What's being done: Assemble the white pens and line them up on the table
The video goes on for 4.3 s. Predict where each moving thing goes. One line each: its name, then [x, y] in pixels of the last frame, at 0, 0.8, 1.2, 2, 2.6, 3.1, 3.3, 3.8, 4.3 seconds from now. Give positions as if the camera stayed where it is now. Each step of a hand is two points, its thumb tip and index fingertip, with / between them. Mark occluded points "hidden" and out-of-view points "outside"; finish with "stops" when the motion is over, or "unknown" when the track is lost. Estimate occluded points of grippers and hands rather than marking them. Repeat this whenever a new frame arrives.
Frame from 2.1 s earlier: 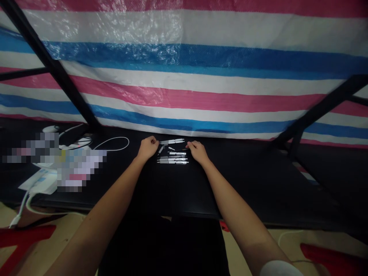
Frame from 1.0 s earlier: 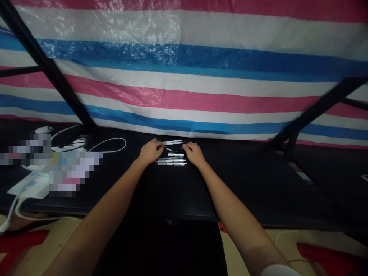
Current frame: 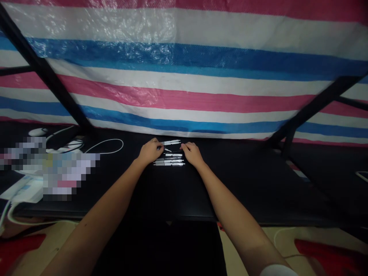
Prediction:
left hand: [163, 147]/[164, 148] [165, 146]/[164, 148] [169, 145]/[169, 145] [168, 147]/[169, 147] [170, 148]/[170, 148] [171, 147]/[172, 148] [172, 149]/[173, 149] [162, 153]/[162, 154] [164, 154]/[164, 155]
right hand: [182, 144]/[179, 150] [182, 144]/[179, 150] [181, 145]/[178, 147] [181, 146]/[179, 148] [178, 148]/[177, 149] [176, 148]/[174, 150] [175, 149]/[173, 151] [175, 151]/[173, 157] [175, 152]/[173, 157]

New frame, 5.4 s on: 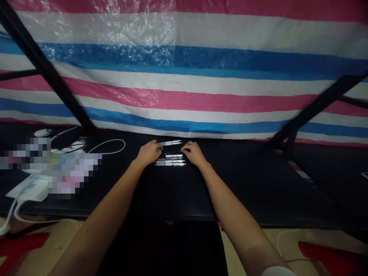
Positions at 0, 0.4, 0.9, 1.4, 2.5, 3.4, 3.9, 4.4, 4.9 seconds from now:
white pen barrel: [174, 156] [174, 156] [174, 156] [174, 156] [174, 156] [175, 154] [174, 150] [177, 151] [177, 146]
grey pen grip: hidden hidden hidden hidden hidden [152, 150] [161, 150] hidden hidden
thin pen refill: [174, 150] [173, 151] [173, 150] [173, 150] [172, 148] [162, 152] [165, 150] hidden hidden
left hand: [161, 150]/[163, 150] [163, 150]/[163, 152] [163, 151]/[163, 152] [165, 153]/[165, 149] [163, 150]/[167, 149] [153, 151]/[154, 153] [163, 152]/[166, 149] [172, 150]/[170, 151] [169, 146]/[167, 148]

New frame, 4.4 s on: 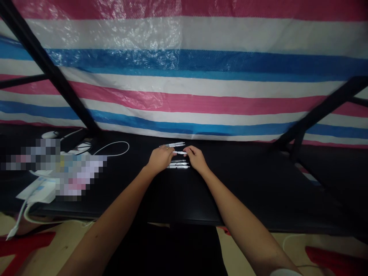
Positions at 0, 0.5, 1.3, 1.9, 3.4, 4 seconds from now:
white pen barrel: [181, 153] [180, 148] [179, 148] [180, 148] [181, 145] [180, 155]
grey pen grip: hidden hidden hidden hidden [169, 146] [169, 156]
left hand: [175, 153]/[174, 153] [173, 149]/[171, 150] [171, 148]/[172, 149] [171, 148]/[173, 150] [153, 133]/[172, 145] [172, 159]/[171, 158]
right hand: [186, 149]/[183, 151] [183, 150]/[182, 148] [187, 144]/[186, 153] [188, 143]/[188, 153] [193, 144]/[188, 143] [182, 157]/[183, 156]

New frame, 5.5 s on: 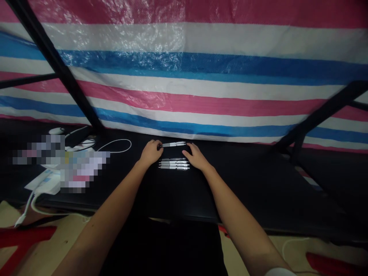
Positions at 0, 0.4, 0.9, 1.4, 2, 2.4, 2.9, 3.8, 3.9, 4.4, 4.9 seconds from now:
white pen barrel: [178, 145] [178, 145] [178, 146] [181, 143] [180, 148] [180, 148] [180, 147] [179, 150] [179, 149] [186, 146] [182, 150]
left hand: [162, 148]/[163, 146] [163, 149]/[163, 146] [164, 148]/[162, 147] [167, 145]/[168, 144] [171, 148]/[171, 152] [173, 148]/[173, 147] [172, 147]/[171, 146] [175, 152]/[176, 145] [174, 151]/[176, 145] [165, 147]/[172, 144] [172, 151]/[174, 151]
right hand: [183, 151]/[185, 144] [182, 149]/[183, 143] [184, 146]/[182, 146] [186, 144]/[186, 141] [185, 146]/[185, 147] [184, 146]/[184, 146] [184, 146]/[184, 146] [183, 148]/[182, 148] [183, 148]/[182, 148] [190, 144]/[189, 144] [186, 148]/[185, 149]

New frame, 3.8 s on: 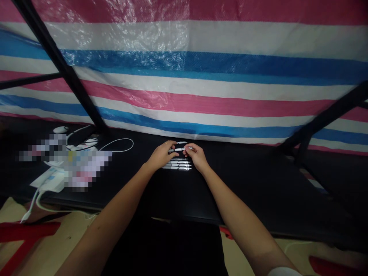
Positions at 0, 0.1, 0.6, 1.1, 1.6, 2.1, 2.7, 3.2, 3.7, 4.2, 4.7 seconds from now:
white pen barrel: [181, 150] [181, 149] [188, 146] [184, 150] [184, 151] [187, 150] [180, 156] stops
thin pen refill: hidden hidden hidden [176, 151] hidden hidden hidden [182, 149] [181, 147] [183, 148] [183, 150]
left hand: [177, 152]/[177, 144] [176, 151]/[178, 144] [167, 147]/[173, 144] [173, 151]/[176, 151] [176, 151]/[177, 152] [172, 149]/[176, 150] [169, 147]/[174, 145] [178, 149]/[180, 148] [172, 147]/[172, 148] [175, 146]/[177, 146] [168, 149]/[169, 147]
right hand: [185, 148]/[184, 147] [185, 148]/[184, 147] [192, 144]/[191, 144] [188, 148]/[186, 149] [187, 149]/[190, 149] [190, 147]/[193, 147] [184, 155]/[183, 156] [185, 149]/[183, 152] [193, 147]/[190, 149] [191, 149]/[189, 149] [190, 151]/[188, 149]

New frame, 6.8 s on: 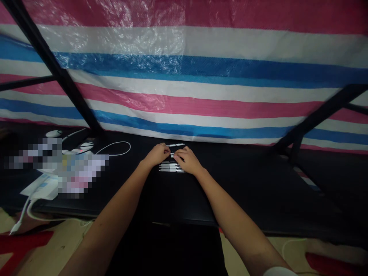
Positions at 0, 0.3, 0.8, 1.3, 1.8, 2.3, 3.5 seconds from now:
white pen barrel: [175, 155] [175, 155] hidden hidden hidden [183, 157] [183, 157]
thin pen refill: hidden hidden hidden hidden hidden [185, 150] [195, 151]
right hand: [174, 156]/[172, 158] [174, 156]/[173, 157] [177, 153]/[175, 155] [176, 154]/[175, 156] [176, 154]/[174, 156] [190, 149]/[186, 149] [200, 151]/[196, 152]

